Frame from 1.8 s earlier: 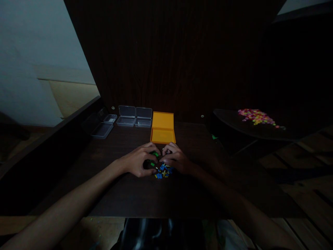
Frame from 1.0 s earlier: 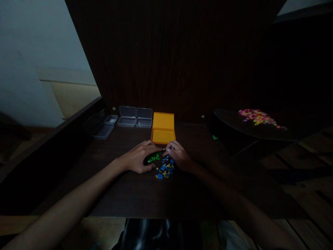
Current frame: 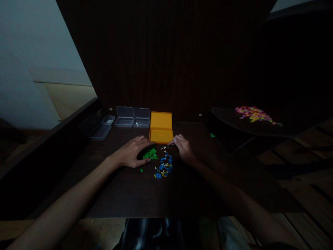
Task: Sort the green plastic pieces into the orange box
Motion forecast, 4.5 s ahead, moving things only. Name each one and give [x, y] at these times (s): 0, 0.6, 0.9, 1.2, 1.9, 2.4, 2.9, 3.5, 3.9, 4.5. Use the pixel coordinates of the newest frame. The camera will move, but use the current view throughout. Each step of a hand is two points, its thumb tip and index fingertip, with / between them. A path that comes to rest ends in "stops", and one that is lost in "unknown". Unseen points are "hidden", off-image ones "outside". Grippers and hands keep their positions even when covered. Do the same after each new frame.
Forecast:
left hand: [150, 161]/[157, 144] [153, 171]/[159, 146] [154, 172]/[160, 147] [154, 169]/[158, 147] [151, 171]/[156, 150] [153, 168]/[156, 149] [152, 167]/[156, 148] [156, 168]/[160, 149] [148, 146]/[152, 141] [149, 161]/[149, 153]
right hand: [175, 139]/[167, 147] [174, 140]/[167, 148] [174, 139]/[166, 147] [172, 141]/[169, 152] [167, 148]/[165, 156] [162, 159]/[161, 154] [165, 164]/[158, 154] [164, 166]/[159, 159] [166, 155]/[163, 154] [166, 154]/[164, 155]

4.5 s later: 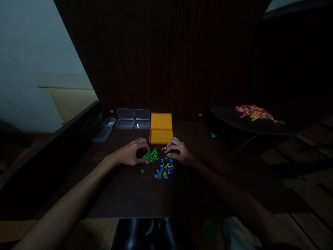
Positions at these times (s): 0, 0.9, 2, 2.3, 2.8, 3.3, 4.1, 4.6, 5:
left hand: [149, 162]/[149, 154] [149, 167]/[155, 142] [145, 143]/[151, 147] [147, 146]/[152, 150] [148, 146]/[151, 150] [144, 140]/[146, 149] [148, 148]/[153, 149] stops
right hand: [166, 155]/[165, 155] [178, 138]/[174, 144] [167, 149]/[161, 148] [165, 153]/[160, 152] [165, 155]/[159, 153] [165, 156]/[161, 156] [158, 154]/[155, 153] stops

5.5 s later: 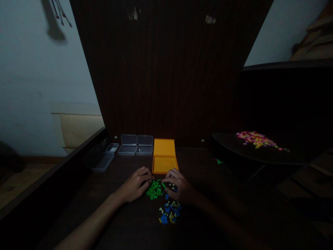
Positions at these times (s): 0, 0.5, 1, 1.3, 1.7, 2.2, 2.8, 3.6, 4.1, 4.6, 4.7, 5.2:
green plastic piece: [164, 185] [164, 185] [172, 170] [178, 163] [175, 163] [173, 165] stops
left hand: [151, 181]/[157, 182] [152, 181]/[158, 181] [152, 181]/[156, 183] [153, 181]/[156, 183] [154, 181]/[158, 182] [155, 179]/[158, 181] [153, 161]/[153, 165] [162, 164]/[162, 167] [155, 154]/[160, 161] [154, 154]/[160, 166] stops
right hand: [166, 189]/[161, 183] [165, 189]/[162, 184] [173, 172]/[172, 169] [178, 164]/[177, 162] [176, 164]/[175, 162] [175, 167]/[173, 164] [179, 160]/[177, 163] [179, 158]/[178, 164] [176, 166]/[174, 168] [166, 197]/[159, 183] stops

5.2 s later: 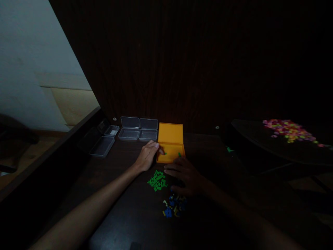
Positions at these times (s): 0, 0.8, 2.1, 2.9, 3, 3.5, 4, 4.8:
left hand: [158, 144]/[164, 156] [159, 145]/[164, 157] [162, 152]/[163, 161] [160, 160]/[155, 171] [160, 161]/[155, 172] [159, 166]/[153, 175] [156, 162]/[153, 174] [158, 162]/[152, 172]
right hand: [171, 189]/[164, 173] [171, 184]/[165, 175] [170, 180]/[168, 178] [171, 179]/[167, 176] [170, 180]/[167, 177] [170, 179]/[167, 177] [178, 159]/[174, 154] [184, 156]/[175, 155]

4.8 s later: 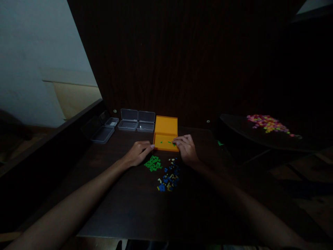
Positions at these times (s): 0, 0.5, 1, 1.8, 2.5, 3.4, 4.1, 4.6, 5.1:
left hand: [154, 146]/[149, 156] [156, 149]/[151, 158] [156, 149]/[151, 158] [153, 150]/[153, 155] [152, 153]/[155, 155] [153, 152]/[155, 153] [152, 152]/[155, 151] [151, 155]/[155, 155] [151, 155]/[154, 155]
right hand: [177, 142]/[170, 143] [165, 174]/[158, 162] [162, 169]/[158, 162] [175, 144]/[172, 146] [176, 140]/[174, 139] [175, 142]/[172, 140] [177, 140]/[172, 141] [165, 165]/[163, 159] [162, 165]/[161, 160]

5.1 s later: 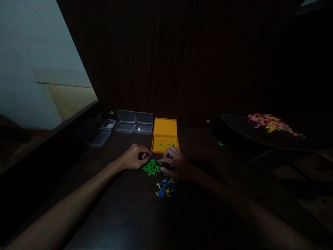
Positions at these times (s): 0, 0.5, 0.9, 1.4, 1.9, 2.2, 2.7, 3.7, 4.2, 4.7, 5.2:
left hand: [149, 157]/[152, 158] [151, 161]/[152, 162] [153, 164]/[153, 166] [153, 165]/[154, 166] [155, 165]/[155, 166] [155, 165]/[155, 166] [155, 166]/[155, 168] [156, 171]/[158, 171] [155, 171]/[159, 170] [156, 170]/[160, 169] [157, 167]/[160, 166]
right hand: [161, 168]/[160, 163] [162, 169]/[161, 166] [162, 164]/[161, 163] [162, 164]/[160, 162] [161, 165]/[161, 165] [161, 167]/[157, 165] [161, 167]/[159, 167] [163, 164]/[159, 164] [162, 167]/[160, 167] [162, 165]/[161, 166] [175, 142]/[174, 144]

